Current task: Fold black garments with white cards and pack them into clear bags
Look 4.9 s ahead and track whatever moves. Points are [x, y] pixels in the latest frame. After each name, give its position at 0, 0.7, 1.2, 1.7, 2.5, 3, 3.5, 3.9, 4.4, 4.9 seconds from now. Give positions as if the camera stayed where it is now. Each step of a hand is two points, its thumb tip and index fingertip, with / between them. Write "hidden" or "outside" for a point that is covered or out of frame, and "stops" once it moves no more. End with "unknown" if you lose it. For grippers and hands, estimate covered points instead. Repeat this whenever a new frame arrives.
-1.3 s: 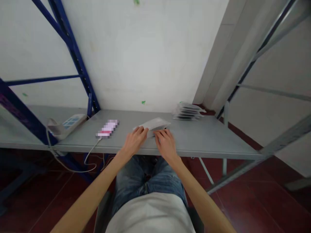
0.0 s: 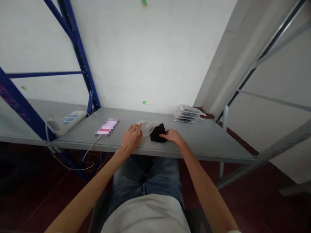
clear plastic bag: [147, 127] [144, 126] [144, 125] [145, 123] [148, 123] [152, 125] stops
folded black garment: [158, 133] [159, 138] [159, 138] [154, 133] [154, 137] [154, 137] [152, 136] [153, 136] [153, 132] [153, 129]
left hand: [141, 131]/[142, 124] [142, 133]/[145, 125] [143, 134]/[145, 125] [143, 135]/[147, 125] [145, 136]/[148, 125] [145, 138]/[154, 129] [142, 137]/[150, 131] [147, 139]/[150, 131] [145, 133]/[149, 131] [145, 132]/[148, 131]
right hand: [160, 135]/[166, 138] [161, 141]/[163, 137] [161, 141]/[162, 136] [156, 136]/[155, 128] [156, 133]/[157, 129] [157, 128]/[156, 128] [156, 137]/[159, 132] [159, 139]/[160, 132] [157, 135]/[159, 133] [158, 133]/[159, 133]

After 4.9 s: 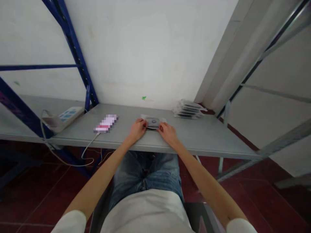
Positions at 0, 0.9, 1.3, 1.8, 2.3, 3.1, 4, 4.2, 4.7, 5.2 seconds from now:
folded black garment: [153, 125] [154, 124] [156, 125] [157, 124] [150, 121] [156, 119] stops
left hand: [145, 128]/[148, 127] [140, 122]/[139, 123] [138, 125]/[139, 126] [139, 126]/[140, 128] [138, 122]/[137, 125] [151, 132]/[151, 125] [149, 135]/[148, 129] stops
right hand: [158, 129]/[159, 129] [156, 128]/[157, 126] [139, 130]/[138, 128] [141, 129]/[139, 128] [160, 125]/[158, 126] [161, 133]/[163, 124] [159, 135]/[162, 128] stops

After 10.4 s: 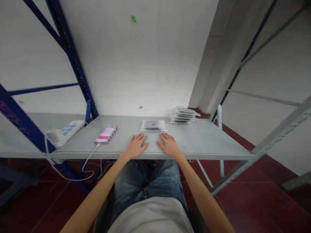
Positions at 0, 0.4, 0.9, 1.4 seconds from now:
clear plastic bag: [154, 126] [154, 126] [152, 124] [178, 94]
folded black garment: [154, 127] [154, 127] [152, 126] [178, 95]
right hand: [158, 142]/[159, 135] [159, 139]/[159, 132] [152, 128]/[149, 123] [183, 95]/[180, 91]

